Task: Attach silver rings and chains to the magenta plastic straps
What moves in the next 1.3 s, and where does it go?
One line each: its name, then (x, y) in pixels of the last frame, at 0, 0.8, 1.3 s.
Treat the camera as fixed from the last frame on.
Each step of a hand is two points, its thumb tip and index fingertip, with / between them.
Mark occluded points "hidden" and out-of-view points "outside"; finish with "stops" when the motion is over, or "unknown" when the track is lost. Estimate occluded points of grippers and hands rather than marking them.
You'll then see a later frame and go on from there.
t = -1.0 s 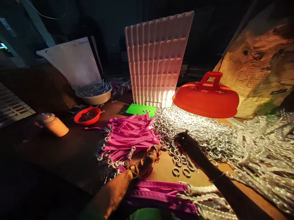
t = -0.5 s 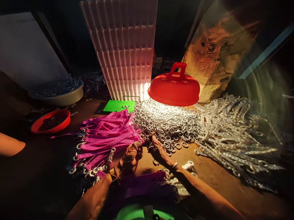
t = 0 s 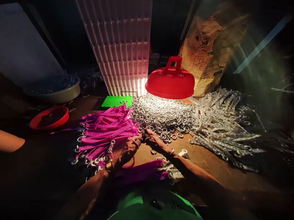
magenta strap with silver hook: (113, 158) (113, 172) (112, 170)
small silver ring: (145, 132) (148, 154) (150, 172)
left hand: (140, 143)/(139, 147) (151, 172)/(140, 186) (148, 174)/(136, 181)

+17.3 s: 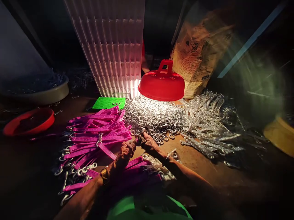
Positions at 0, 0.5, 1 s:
right hand: (137, 137)/(137, 140) (132, 167)/(134, 155) (139, 206)/(141, 192)

